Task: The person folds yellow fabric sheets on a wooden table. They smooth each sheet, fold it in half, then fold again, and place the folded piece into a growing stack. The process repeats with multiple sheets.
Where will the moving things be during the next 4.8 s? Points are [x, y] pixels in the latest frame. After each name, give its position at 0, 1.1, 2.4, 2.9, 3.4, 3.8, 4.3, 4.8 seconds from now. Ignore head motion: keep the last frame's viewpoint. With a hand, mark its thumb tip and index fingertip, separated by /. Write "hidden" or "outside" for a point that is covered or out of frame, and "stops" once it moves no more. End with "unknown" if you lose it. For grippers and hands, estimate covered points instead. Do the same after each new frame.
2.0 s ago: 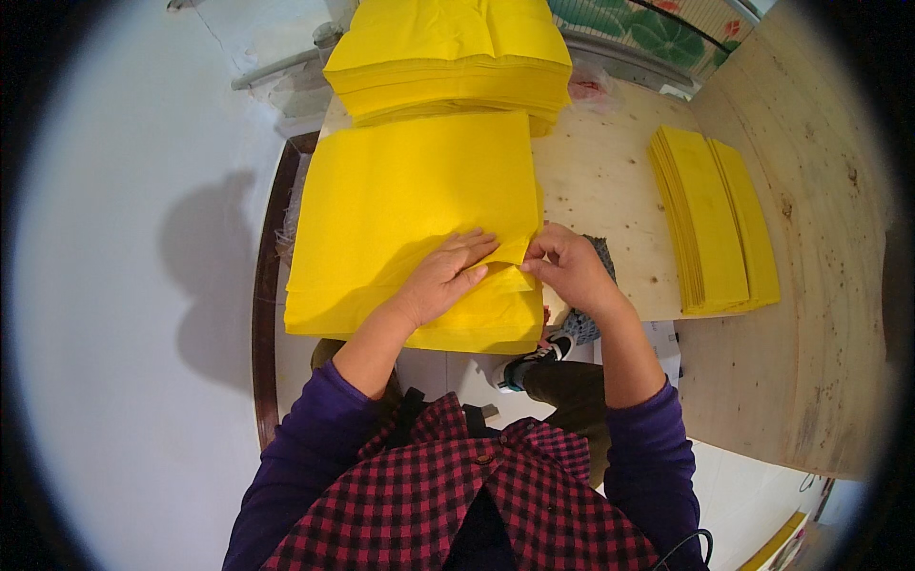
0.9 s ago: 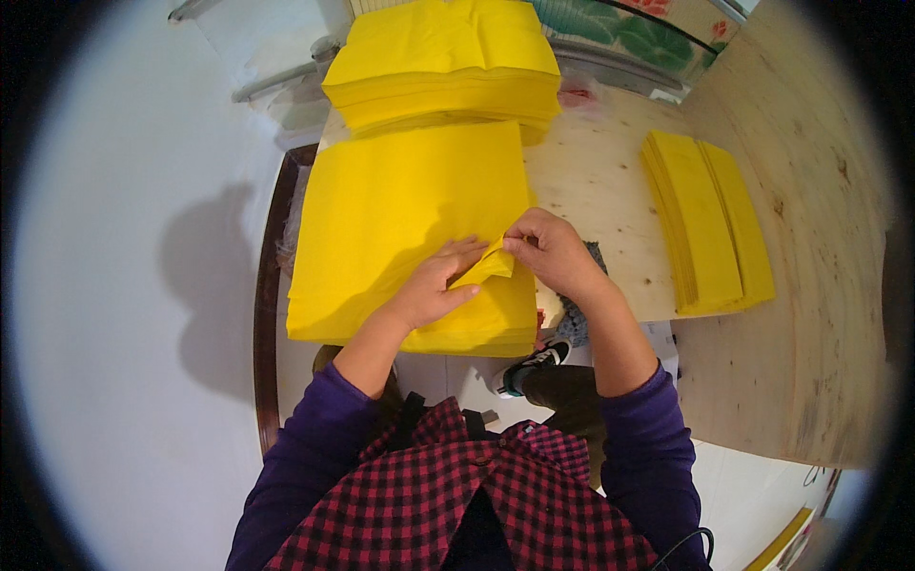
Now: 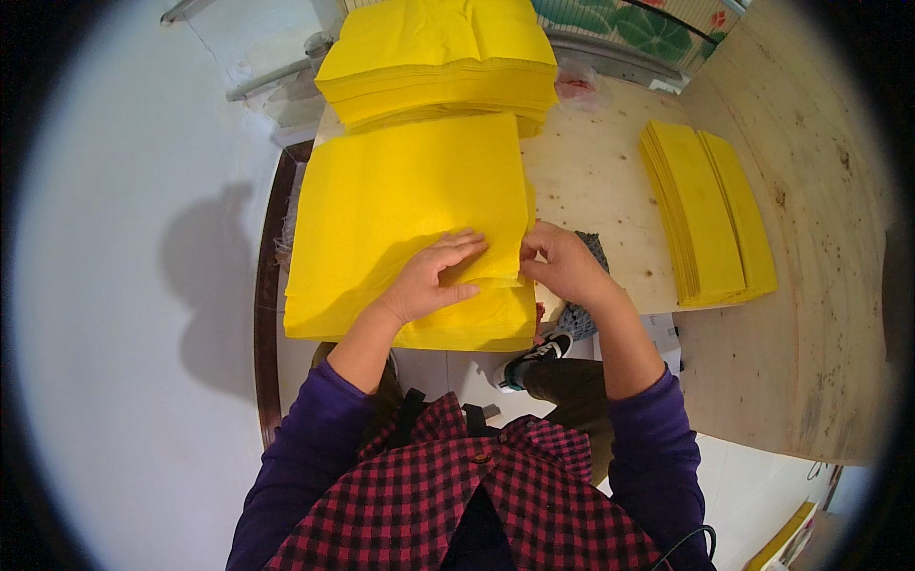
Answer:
right hand: [520, 268]/[523, 261] [513, 252]/[516, 245] [524, 303]/[523, 288] [526, 301]/[522, 286] [576, 269]/[583, 264] [573, 266]/[578, 264] [523, 295]/[526, 288] [518, 270]/[523, 261]

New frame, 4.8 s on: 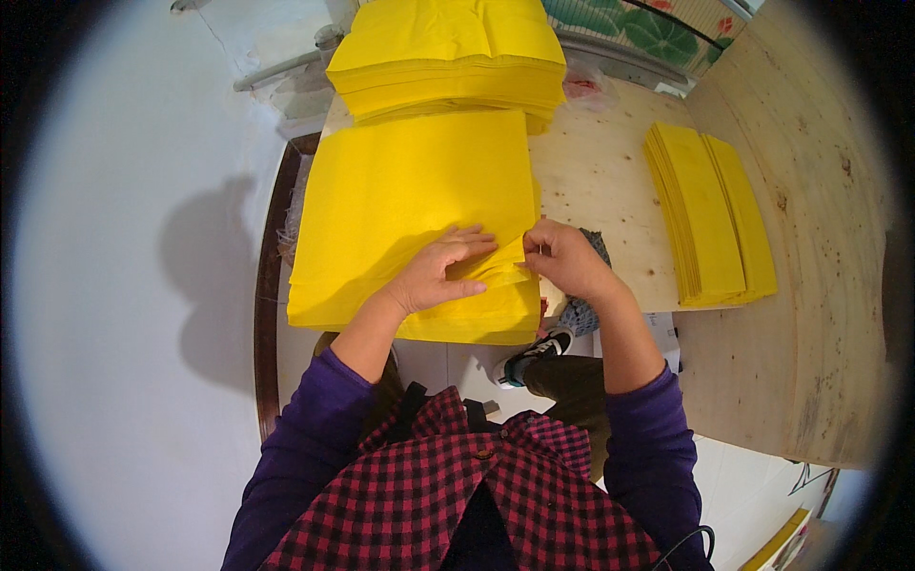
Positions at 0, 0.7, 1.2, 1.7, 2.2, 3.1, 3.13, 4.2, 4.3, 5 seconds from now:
left hand: [484, 291]/[492, 245] [473, 298]/[494, 245] [467, 290]/[493, 248] [470, 287]/[490, 248] [479, 298]/[493, 247] [468, 286]/[490, 246] [468, 285]/[490, 245] [355, 290]/[367, 266] [349, 287]/[362, 265] [306, 297]/[315, 274]
right hand: [524, 264]/[528, 255] [521, 257]/[521, 251] [549, 281]/[552, 277] [529, 288]/[531, 285] [522, 261]/[526, 256] [527, 265]/[516, 238] [526, 265]/[513, 242] [528, 276]/[520, 263] stops

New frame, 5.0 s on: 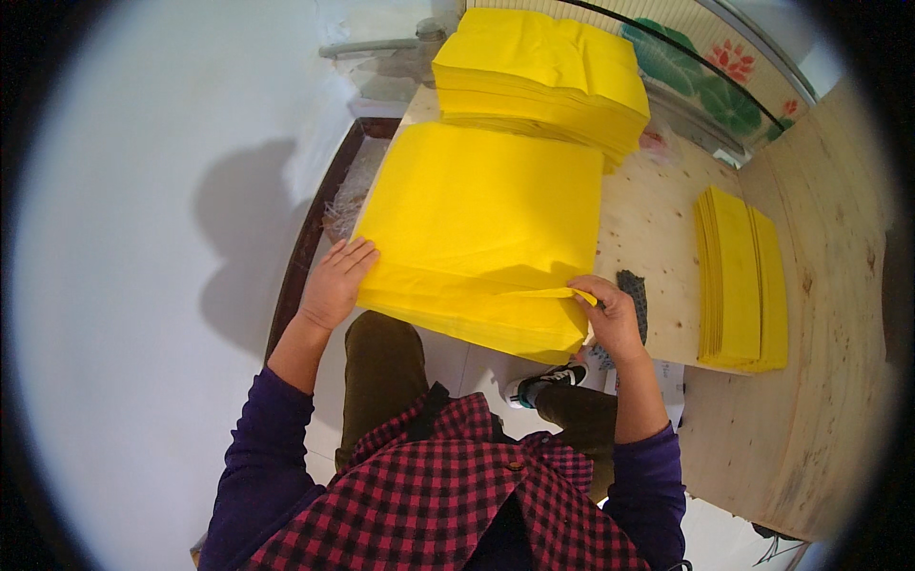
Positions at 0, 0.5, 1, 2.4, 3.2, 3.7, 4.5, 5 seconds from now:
left hand: [359, 272]/[373, 252] [353, 269]/[369, 252] [344, 272]/[369, 244] [366, 268]/[354, 229] [347, 260]/[362, 244] [349, 236]/[359, 229] [363, 224]/[367, 230] [364, 226]/[365, 232]
right hand: [578, 302]/[573, 286] [580, 315]/[574, 287] [580, 324]/[574, 286] [566, 313]/[602, 257] [580, 300]/[575, 284] [581, 280]/[580, 274] stops

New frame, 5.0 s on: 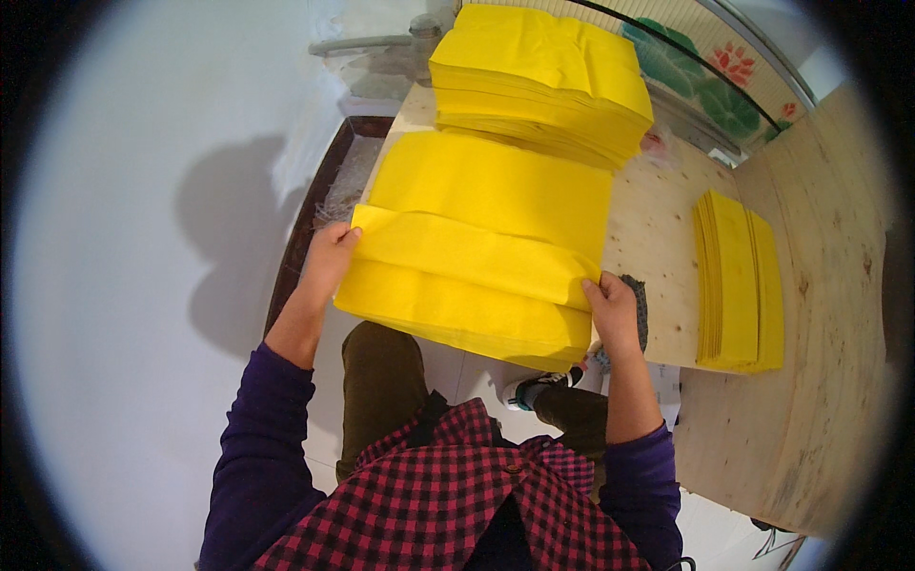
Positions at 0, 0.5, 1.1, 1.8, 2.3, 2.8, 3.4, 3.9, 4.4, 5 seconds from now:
left hand: [357, 232]/[358, 238] [366, 243]/[368, 238] [364, 238]/[368, 236] [362, 234]/[366, 237] [361, 231]/[357, 239] [362, 230]/[352, 237] [362, 225]/[354, 231] [362, 216]/[359, 218] [362, 223]/[359, 220] [437, 267]/[444, 228]
right hand: [585, 282]/[584, 281] [583, 283]/[581, 281] [632, 301]/[637, 308] [597, 279]/[604, 267] [432, 329]/[446, 264] [421, 322]/[440, 256] [430, 310]/[461, 249] [433, 308]/[466, 249] unknown

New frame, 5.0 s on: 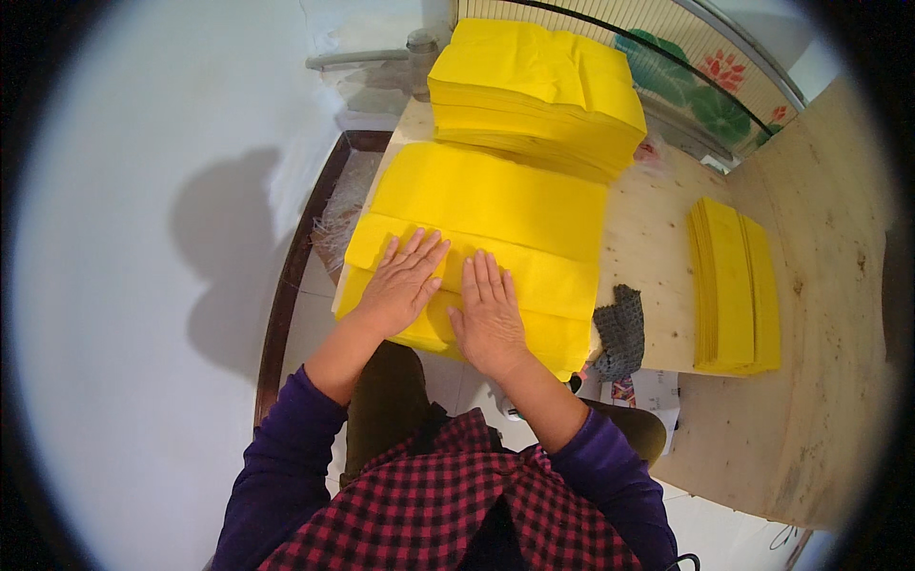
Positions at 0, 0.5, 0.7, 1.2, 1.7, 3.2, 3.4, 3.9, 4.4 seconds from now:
thin bunch of yellow fabric sheets: [483, 226] [484, 224] [484, 226] [484, 225] [484, 228] [486, 241] [485, 242] [486, 250] [482, 243]
left hand: [438, 280]/[444, 242] [437, 280]/[438, 242] [430, 277]/[425, 237] [377, 258]/[364, 224] [385, 276]/[401, 253] [399, 269]/[385, 232] [417, 264]/[402, 223] [448, 282]/[436, 242] [406, 311]/[433, 312]
right hand: [448, 310]/[470, 260] [437, 308]/[471, 256] [486, 307]/[524, 260] [516, 303]/[558, 262] [533, 303]/[544, 264] [531, 309]/[565, 269] [530, 300]/[557, 259] [515, 309]/[542, 267] [528, 320]/[522, 293]

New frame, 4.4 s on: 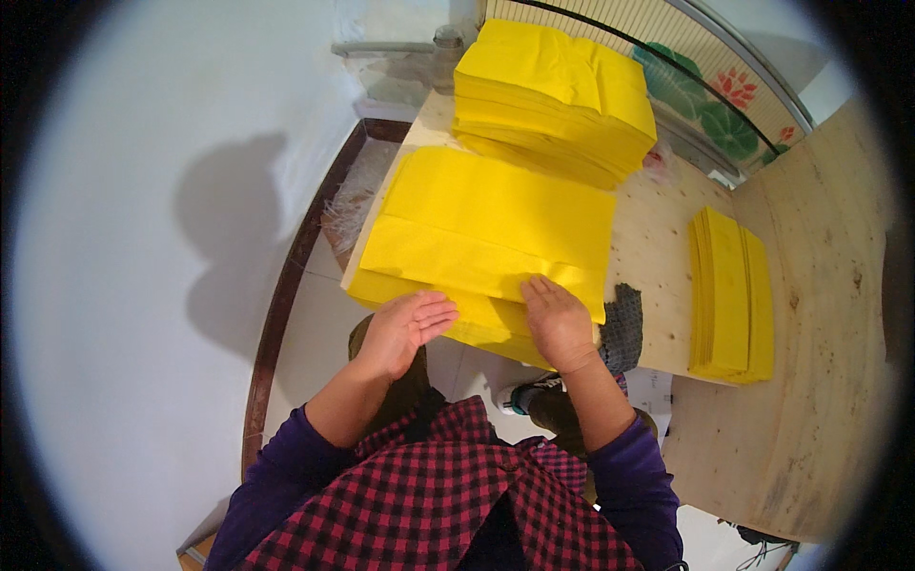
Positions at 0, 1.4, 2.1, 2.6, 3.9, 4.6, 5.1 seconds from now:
left hand: [416, 290]/[441, 294] [386, 251]/[393, 240] [400, 189]/[407, 193] [409, 180]/[414, 181] [410, 184]/[411, 183] stops
right hand: [532, 309]/[528, 283] [596, 304]/[582, 297] [612, 251]/[601, 251] [605, 225]/[598, 221] [605, 220]/[611, 217] [600, 232]/[612, 224] [598, 240]/[605, 229]

